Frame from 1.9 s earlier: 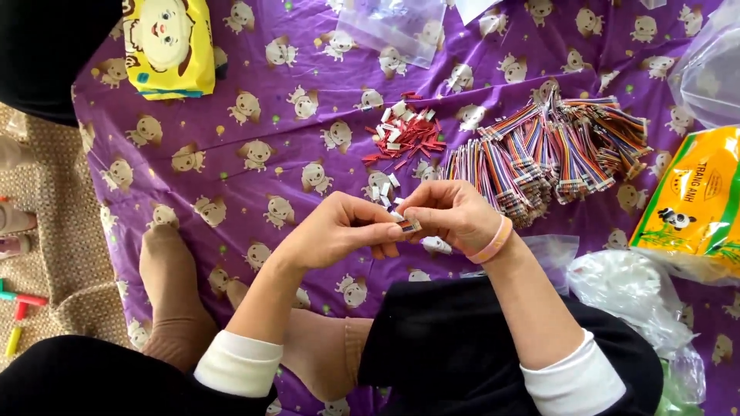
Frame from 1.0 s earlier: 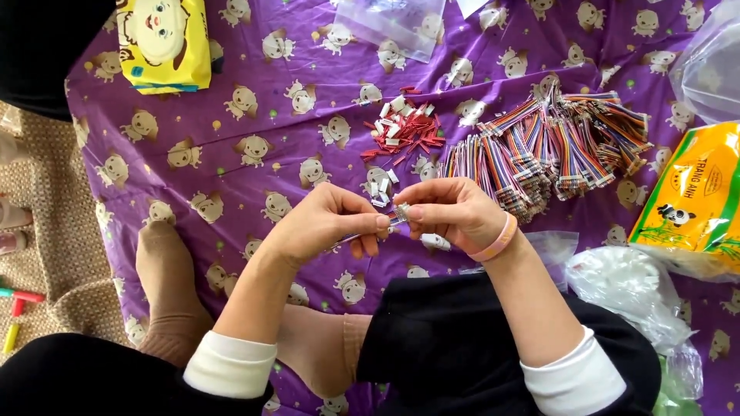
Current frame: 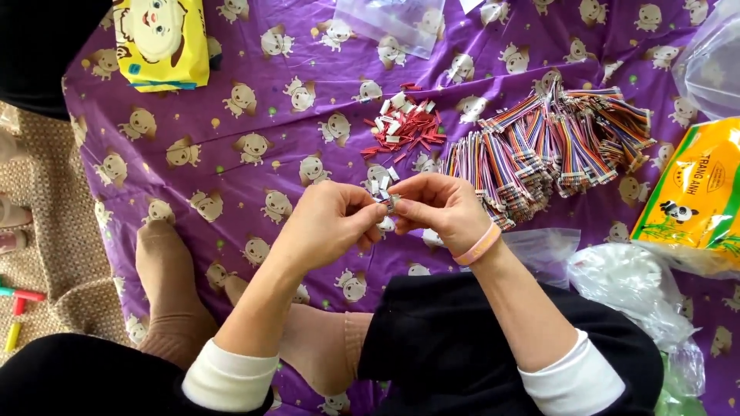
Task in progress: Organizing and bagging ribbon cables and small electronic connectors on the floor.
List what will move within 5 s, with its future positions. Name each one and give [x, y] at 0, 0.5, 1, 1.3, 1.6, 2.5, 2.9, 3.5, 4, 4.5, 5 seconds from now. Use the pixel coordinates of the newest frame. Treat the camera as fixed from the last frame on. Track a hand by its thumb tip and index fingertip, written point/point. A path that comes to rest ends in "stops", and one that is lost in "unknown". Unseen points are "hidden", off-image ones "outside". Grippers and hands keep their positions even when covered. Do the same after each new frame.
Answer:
left hand: [378, 211]/[381, 228] [371, 196]/[376, 217] [373, 206]/[379, 228] [375, 197]/[377, 232] [377, 200]/[381, 230] [378, 216]/[378, 235] [373, 205]/[376, 209] [380, 196]/[376, 197] [380, 202]/[379, 200] stops

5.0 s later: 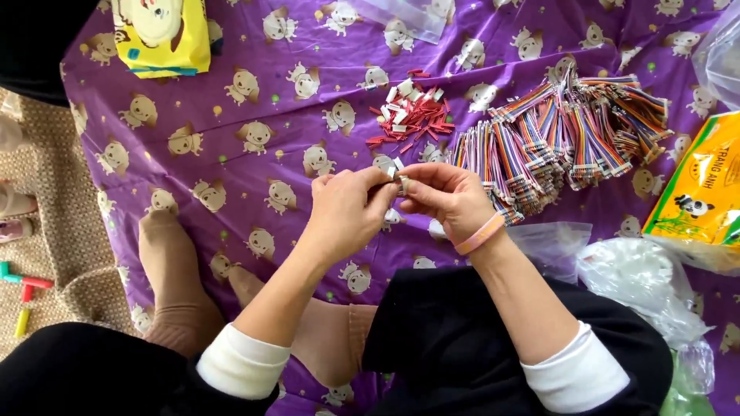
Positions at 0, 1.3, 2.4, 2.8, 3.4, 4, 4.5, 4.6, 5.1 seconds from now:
multicolored ribbon cable: [387, 191] [363, 189] [379, 168] stops
multicolored ribbon cable: hidden hidden hidden hidden [469, 144] [448, 174] [438, 145] [430, 152] [421, 161]
handful of white connectors: [394, 168] [390, 170] [432, 173] [452, 184] [488, 204] [484, 216] hidden hidden hidden
small white connector: [402, 185] hidden [375, 149] stops
left hand: [391, 193]/[393, 192] [368, 189]/[366, 170] [411, 184]/[410, 170] [517, 120]/[504, 111] [467, 157]/[449, 131] [447, 190]/[441, 146] [445, 179]/[455, 187] [439, 173]/[451, 174] [434, 163]/[443, 170]
right hand: [409, 186]/[405, 171] [380, 192]/[379, 161] [423, 152]/[415, 154] [418, 167]/[412, 167] [491, 141]/[456, 175] [453, 177]/[444, 213] [437, 198]/[445, 220] [435, 197]/[440, 216] [432, 205]/[425, 211]

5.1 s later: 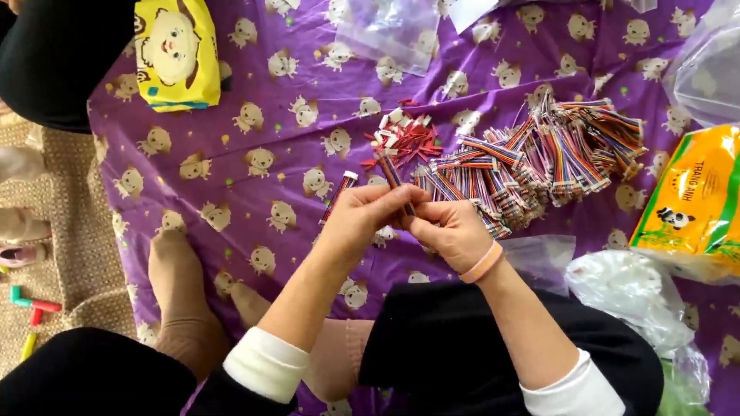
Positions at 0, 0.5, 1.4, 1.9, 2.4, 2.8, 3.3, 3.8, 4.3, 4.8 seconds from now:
multicolored ribbon cable: [394, 185] [404, 239] [419, 205] [381, 222] [383, 233] [391, 238] [364, 241] stops
small white connector: hidden hidden hidden [413, 203] [411, 219] [419, 225] [410, 218] stops
left hand: [404, 186]/[415, 193] [420, 208]/[433, 207] [410, 208]/[418, 211] [398, 219]/[407, 221] [399, 229]/[409, 233] [407, 238]/[418, 241] [390, 234]/[395, 239] stops
right hand: [409, 225]/[402, 231] [427, 194]/[415, 194] [442, 172]/[426, 176] [422, 207]/[413, 189] [415, 219]/[405, 204] [416, 218]/[404, 204] [422, 218]/[411, 203] stops

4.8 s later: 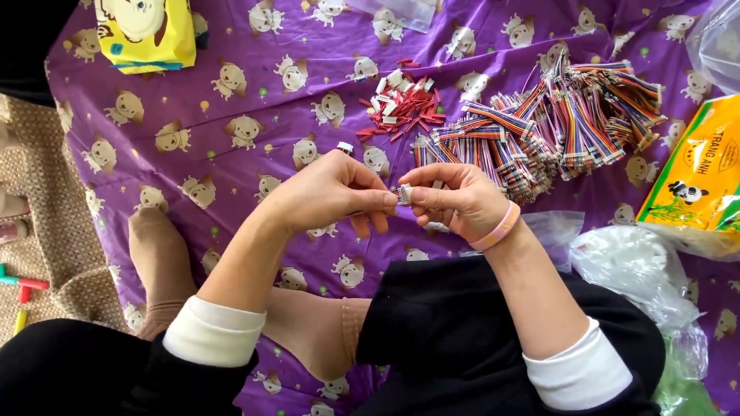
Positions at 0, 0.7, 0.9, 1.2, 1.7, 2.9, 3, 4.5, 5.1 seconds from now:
multicolored ribbon cable: [356, 214] [356, 214] [361, 214] [358, 215] [356, 213] [349, 215] [349, 214] [354, 205] [366, 192]
small white connector: [406, 193] [410, 180] [462, 107] [494, 66] stops
left hand: [388, 205]/[392, 213] [385, 203]/[387, 212] [386, 204]/[387, 215] [386, 203]/[390, 211] [384, 198]/[390, 205] [372, 210]/[378, 214] [373, 209]/[378, 213] [376, 187]/[379, 195] [375, 194]/[378, 211]
right hand: [418, 194]/[410, 177] [422, 179]/[417, 167] [475, 114]/[470, 100] [484, 115]/[481, 91] [410, 182]/[403, 170] [406, 194]/[396, 178] [406, 195]/[396, 179] [396, 193]/[393, 176] [399, 188]/[398, 172]

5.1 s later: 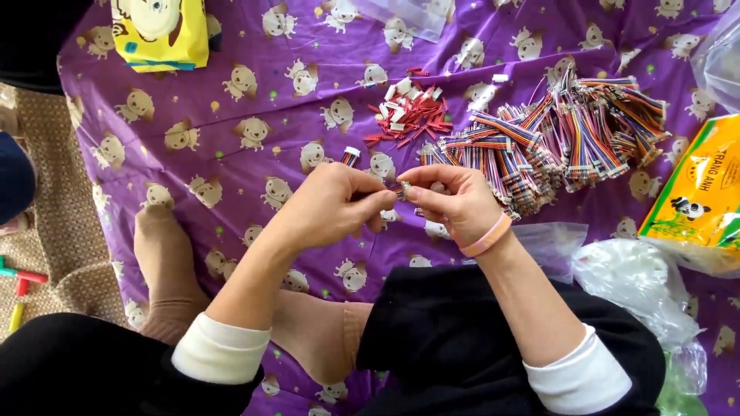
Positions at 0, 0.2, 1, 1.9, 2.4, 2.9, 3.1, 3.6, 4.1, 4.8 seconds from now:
multicolored ribbon cable: [376, 196] [371, 196] [372, 195] [306, 166] stops
multicolored ribbon cable: hidden hidden [502, 126] [520, 117] [510, 120] [416, 138] [405, 142] [398, 203] [431, 192] [387, 201]
small white connector: [406, 188] [401, 188] [396, 191] [320, 139] stops
left hand: [387, 199]/[388, 215] [384, 200]/[386, 216] [386, 194]/[380, 222] [487, 125]/[484, 121] [489, 122]/[492, 117] [436, 166]/[443, 157] [426, 169]/[436, 172] [414, 172]/[426, 172] [427, 188]/[433, 193] [398, 189]/[406, 190]
right hand: [408, 194]/[407, 178] [405, 196]/[404, 181] [403, 193]/[400, 180] [544, 124]/[549, 107] [537, 120]/[535, 119] [440, 182]/[431, 183] [427, 196]/[419, 198] [434, 169]/[422, 170] [430, 161]/[426, 167] [422, 168]/[412, 164]

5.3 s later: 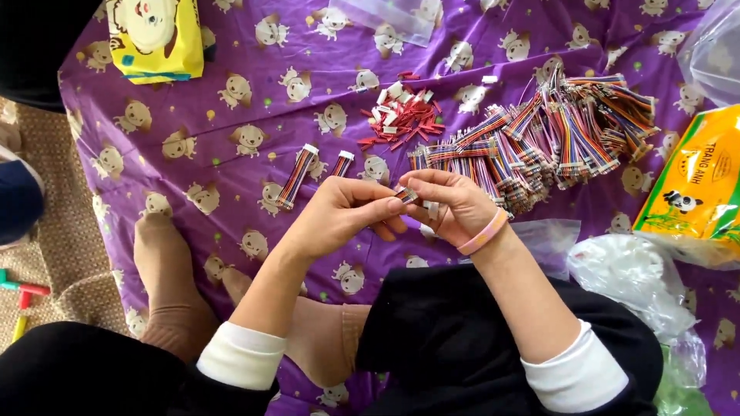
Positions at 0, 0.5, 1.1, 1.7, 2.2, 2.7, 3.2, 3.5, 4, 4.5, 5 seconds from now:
multicolored ribbon cable: [387, 208] [387, 211] [381, 205] [368, 225] [357, 226] [356, 225] [356, 230] [362, 225] [367, 218] [365, 222] [381, 219]
handful of white connectors: [431, 209] [422, 202] [429, 222] [434, 228] [433, 226] [471, 184] [506, 147] [524, 127] [422, 171] hidden hidden
small white connector: hidden [413, 186] [401, 192] [404, 204] [400, 204] [399, 206] [403, 197] [430, 157] [474, 90] stops
small white connector: hidden hidden hidden hidden hidden hidden hidden hidden [417, 171] [388, 197] [391, 199]
left hand: [398, 204]/[406, 205] [400, 211]/[411, 210] [396, 209]/[407, 205] [384, 215]/[390, 222] [382, 216]/[388, 221] [382, 217]/[384, 226] [381, 218]/[381, 231] [387, 213]/[386, 226] [391, 207]/[394, 217] [387, 211]/[390, 221] [394, 216]/[401, 221]
right hand: [417, 182]/[409, 175] [422, 174]/[397, 164] [410, 196]/[398, 182] [416, 203]/[405, 187] [415, 203]/[404, 189] [409, 207]/[402, 192] [415, 198]/[409, 183] [520, 94]/[519, 86] [424, 174]/[410, 150] [403, 194]/[392, 186] [405, 200]/[390, 192]

